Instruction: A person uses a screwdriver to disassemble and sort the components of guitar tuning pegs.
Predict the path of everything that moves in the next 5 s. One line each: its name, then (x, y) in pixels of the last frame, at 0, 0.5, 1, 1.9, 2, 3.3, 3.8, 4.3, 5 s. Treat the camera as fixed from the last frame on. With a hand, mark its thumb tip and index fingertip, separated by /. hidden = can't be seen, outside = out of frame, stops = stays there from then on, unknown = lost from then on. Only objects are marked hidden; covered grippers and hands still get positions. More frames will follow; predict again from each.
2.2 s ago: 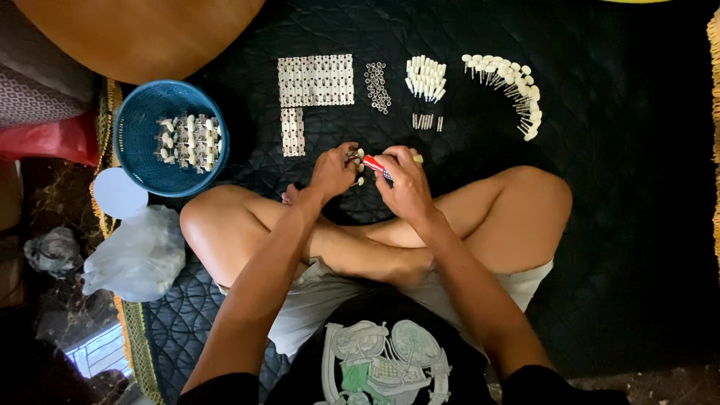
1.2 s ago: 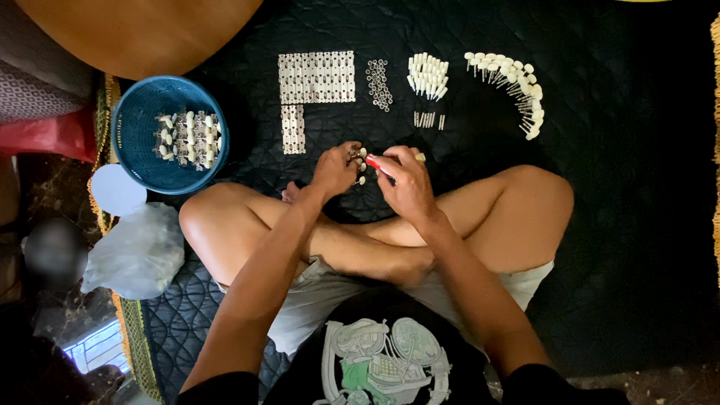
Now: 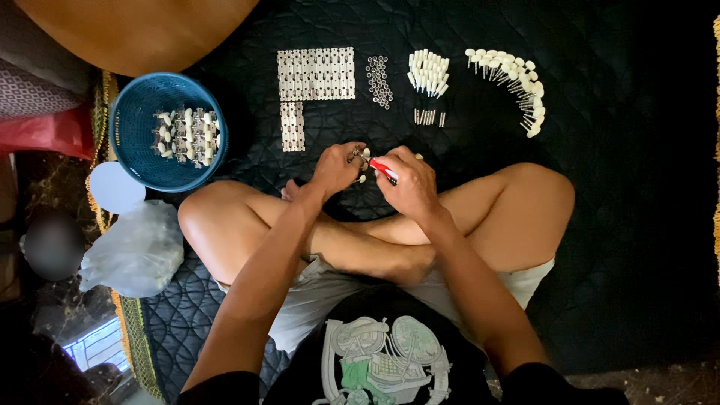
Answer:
red-handled screwdriver: (380, 168) (382, 166) (389, 160) (386, 165) (388, 163) (400, 149) hidden hidden (410, 164)
tuning peg assembly with white knobs: (361, 162) (361, 162) (363, 162) (362, 161) (361, 161) (341, 167) stops
left hand: (358, 157)/(365, 145) (361, 159)/(369, 150) (365, 156)/(371, 149) (367, 159)/(369, 152) (365, 159)/(369, 151) (348, 158)/(350, 154) stops
right hand: (379, 175)/(376, 162) (380, 173)/(376, 162) (385, 163)/(384, 157) (383, 174)/(382, 158) (385, 172)/(383, 157) (397, 160)/(399, 154) (376, 150)/(378, 144) (379, 154)/(379, 156) (374, 167)/(379, 168)

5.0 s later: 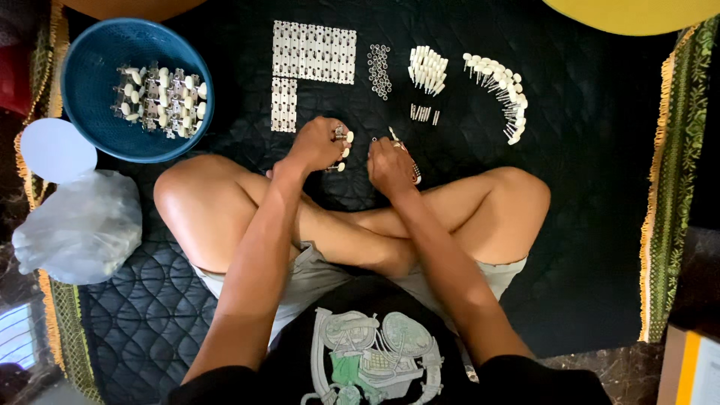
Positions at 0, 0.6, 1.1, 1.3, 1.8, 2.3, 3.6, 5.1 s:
tuning peg assembly with white knobs: (341, 149) (340, 148) (340, 149) (341, 148) (345, 148) (351, 146) (361, 161) (361, 167)
small metal gear: (375, 139) (374, 138) (372, 141) (372, 141) (394, 97) (389, 93) hidden hidden
tuning key with white knob: hidden hidden hidden hidden hidden hidden (370, 146) (388, 140)
left hand: (346, 144)/(348, 138) (344, 142)/(345, 136) (345, 142)/(346, 136) (345, 143)/(347, 137) (347, 143)/(350, 138) (355, 138)/(361, 127) (369, 154)/(377, 143) (374, 158)/(378, 153)
right hand: (370, 156)/(375, 157) (376, 138)/(381, 141) (375, 142)/(377, 144) (373, 142)/(374, 141) (397, 96)/(398, 97) (391, 92)/(392, 93) (439, 110)/(438, 111) (394, 142)/(390, 140)

